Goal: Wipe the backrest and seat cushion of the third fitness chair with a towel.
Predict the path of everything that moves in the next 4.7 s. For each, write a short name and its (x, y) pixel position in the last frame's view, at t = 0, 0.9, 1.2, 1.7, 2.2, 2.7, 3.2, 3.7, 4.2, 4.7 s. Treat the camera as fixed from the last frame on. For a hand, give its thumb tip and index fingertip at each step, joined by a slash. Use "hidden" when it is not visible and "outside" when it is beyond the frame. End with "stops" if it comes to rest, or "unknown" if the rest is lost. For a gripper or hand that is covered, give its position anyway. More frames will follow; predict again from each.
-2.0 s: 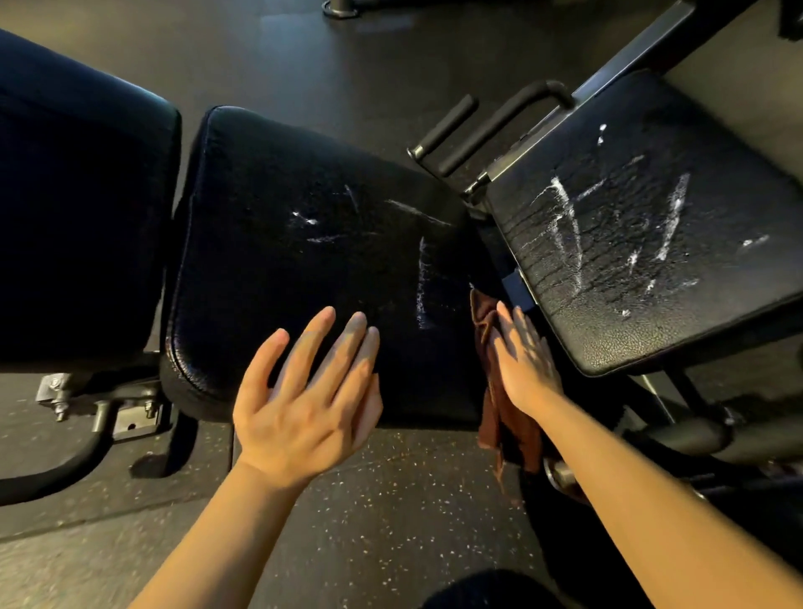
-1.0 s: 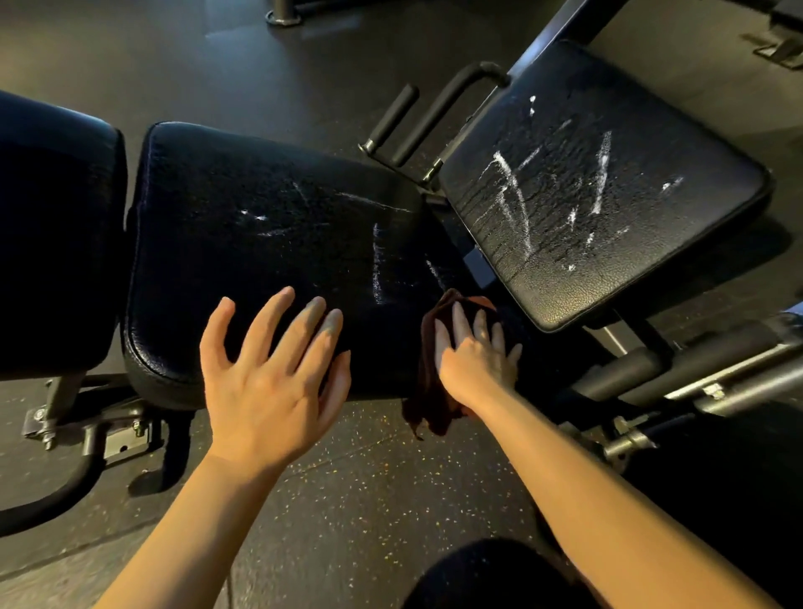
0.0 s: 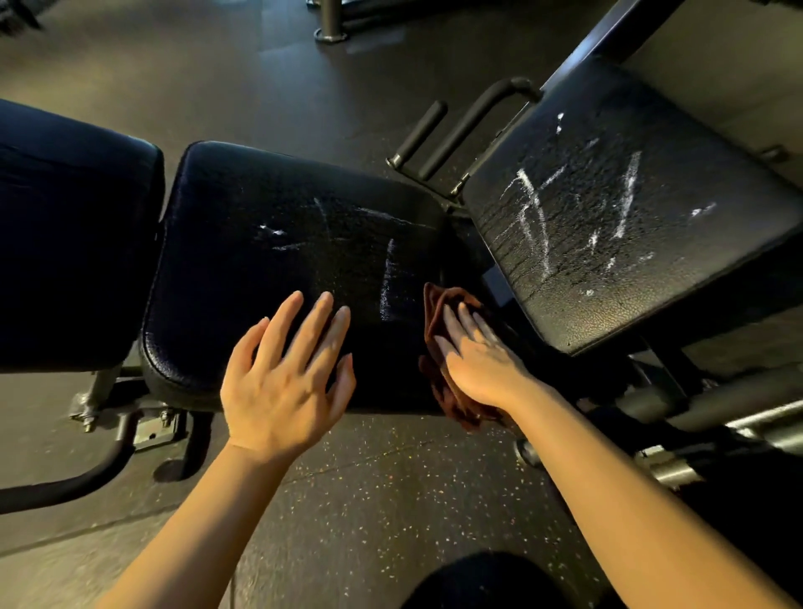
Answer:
reddish-brown towel: (457, 357) (455, 327) (425, 379) (412, 362) (427, 335) (271, 345) (399, 342) (314, 328) (471, 338) (380, 336)
left hand: (341, 346)/(333, 304) (335, 337)/(325, 285) (328, 334)/(321, 292) (265, 341)/(253, 300) (261, 342)/(247, 288) (98, 314)/(71, 258) (108, 315)/(80, 254) (192, 321)/(179, 256) (240, 325)/(237, 288) (224, 325)/(223, 272)
right hand: (439, 337)/(448, 305) (421, 271)/(439, 252) (384, 329)/(409, 295) (377, 296)/(389, 266) (384, 278)/(399, 255) (145, 324)/(130, 270) (347, 277)/(359, 251) (231, 315)/(222, 267) (430, 274)/(442, 253) (274, 326)/(293, 279)

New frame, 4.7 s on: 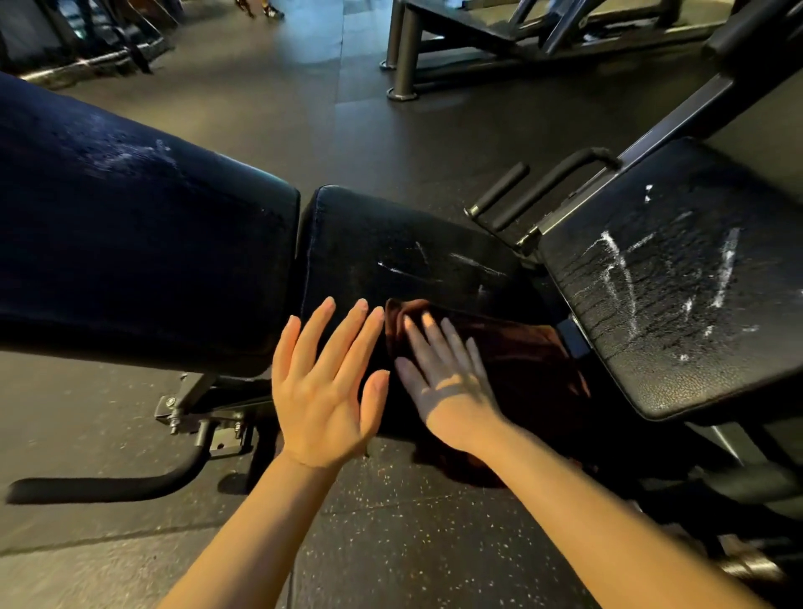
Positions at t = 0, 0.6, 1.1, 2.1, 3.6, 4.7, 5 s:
reddish-brown towel: (489, 377) (497, 368) (452, 374) (444, 430) outside outside outside
left hand: (378, 352)/(370, 303) (387, 363)/(370, 307) (324, 386)/(318, 340) (333, 393)/(338, 332) (762, 341)/(765, 282) (743, 365)/(715, 324) (755, 357)/(724, 318)
right hand: (395, 356)/(406, 314) (433, 318)/(448, 290) (396, 376)/(407, 327) (386, 432)/(417, 349) (785, 320)/outside (788, 267)/outside (766, 238)/(753, 203)

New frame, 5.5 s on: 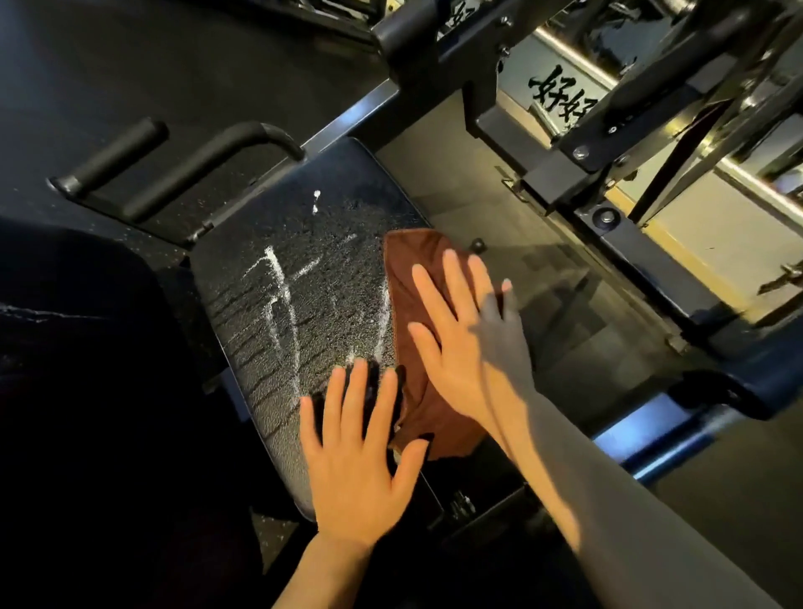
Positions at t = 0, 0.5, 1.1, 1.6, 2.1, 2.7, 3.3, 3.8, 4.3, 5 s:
reddish-brown towel: (442, 345) (422, 289) (452, 357) (405, 277) (445, 366) (447, 337) (424, 396) (460, 359) (418, 401) (451, 382)
left hand: (418, 421)/(385, 364) (411, 416)/(381, 366) (399, 415)/(377, 364) (406, 419)/(385, 370) (362, 395)/(344, 343) (513, 386)/(536, 342) (408, 477)/(450, 434) (512, 388)/(542, 346) (405, 473)/(437, 431) (498, 403)/(528, 365)
right hand: (429, 316)/(437, 279) (396, 248)/(391, 203) (449, 338)/(460, 313) (382, 238)/(378, 195) (419, 371)/(415, 326) (523, 452)/(534, 396) (494, 485)/(493, 447) (505, 499)/(486, 508) (507, 498)/(494, 525) (507, 502)/(488, 516)

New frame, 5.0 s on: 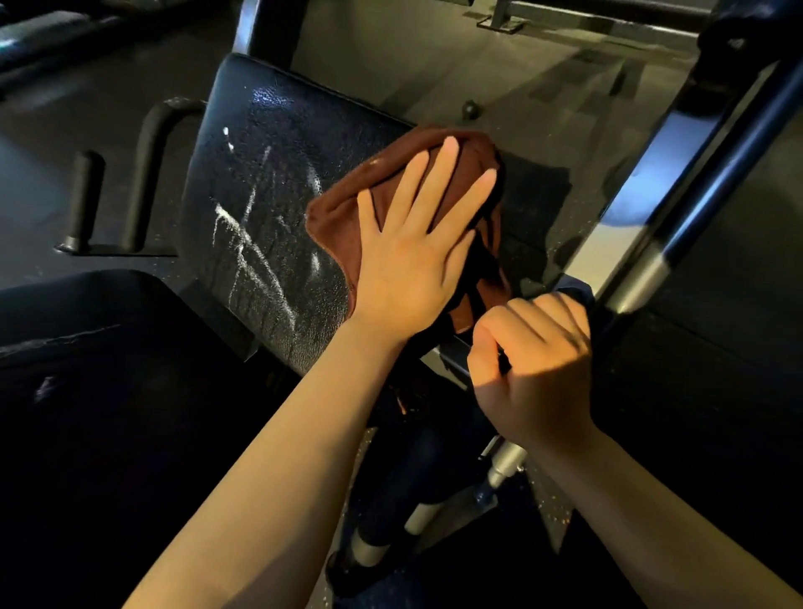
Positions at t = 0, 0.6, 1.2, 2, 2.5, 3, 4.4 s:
reddish-brown towel: (408, 232) (390, 288) (371, 301) (380, 329) (353, 326) (344, 328) (276, 288)
left hand: (466, 228)/(480, 171) (400, 360)/(406, 309) (355, 350)/(358, 293) (291, 406)/(272, 365) (268, 441)/(218, 396) (256, 440)/(220, 398) (295, 478)/(244, 429)
right hand: (495, 313)/(491, 338) (489, 313)/(493, 338) (436, 339)/(414, 281) (362, 368)/(358, 370) (310, 375)/(309, 346) (342, 399)/(340, 388) (233, 328)/(200, 288)

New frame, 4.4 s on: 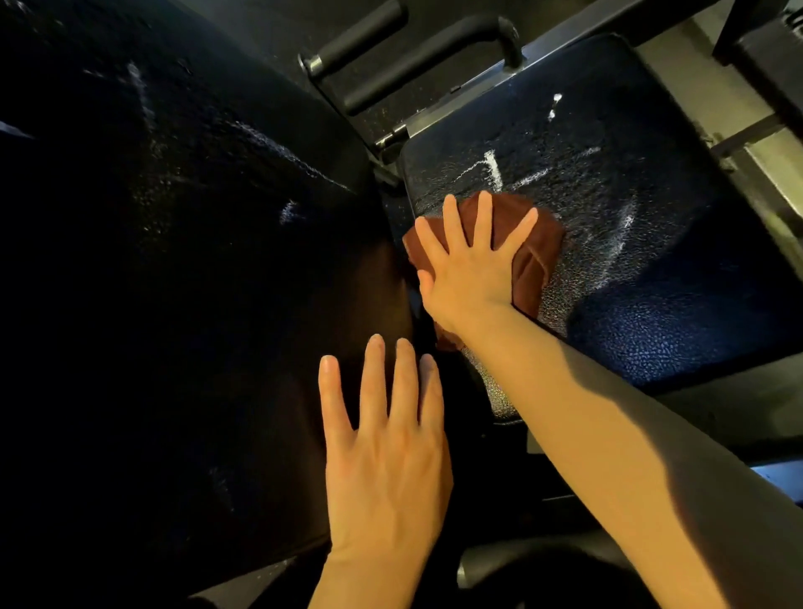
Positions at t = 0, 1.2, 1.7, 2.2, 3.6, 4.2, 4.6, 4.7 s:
reddish-brown towel: (483, 261) (587, 260) (642, 237) (501, 291) (682, 210) (695, 241) (680, 216) (672, 196)
left hand: (425, 451)/(407, 374) (566, 402)/(519, 346) (431, 397)/(418, 332) (411, 416)/(404, 340) (653, 291)/(623, 237) (621, 284)/(618, 248) (614, 248)/(616, 201) (626, 259)/(612, 216)
right hand: (417, 263)/(419, 207) (521, 259)/(520, 207) (602, 219)/(617, 170) (438, 322)/(423, 275) (695, 185)/(750, 146) (681, 247)/(764, 180) (660, 212)/(750, 146) (653, 195)/(742, 129)

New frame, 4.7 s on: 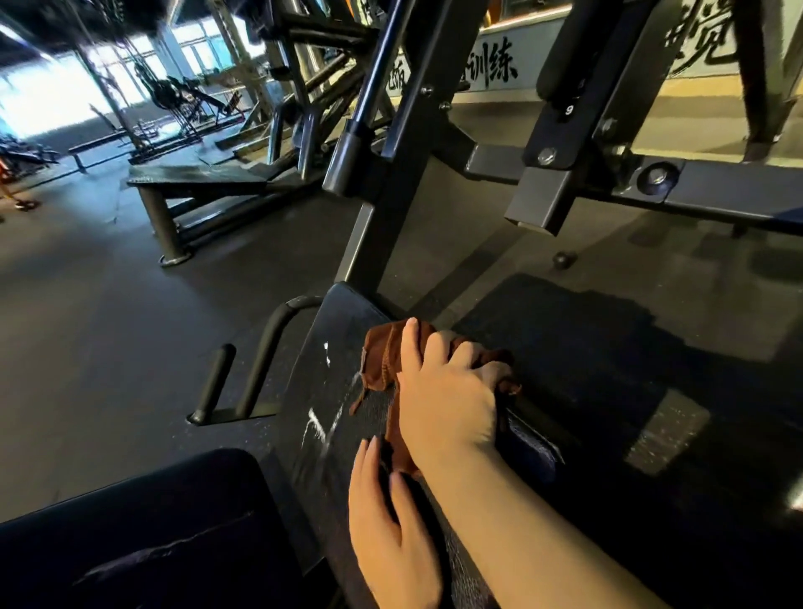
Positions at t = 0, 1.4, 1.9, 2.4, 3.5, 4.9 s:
reddish-brown towel: (417, 379) (422, 369) (395, 350) (444, 529) (396, 532) (391, 539)
left hand: (400, 472)/(377, 434) (437, 337)/(446, 337) (411, 312)/(408, 323) (503, 508)/(475, 433) (430, 488)/(387, 429) (392, 496)/(371, 444)
right hand: (407, 385)/(418, 308) (438, 465)/(474, 388) (437, 453)/(471, 404) (460, 448)/(468, 386) (442, 471)/(460, 416) (438, 472)/(462, 407)

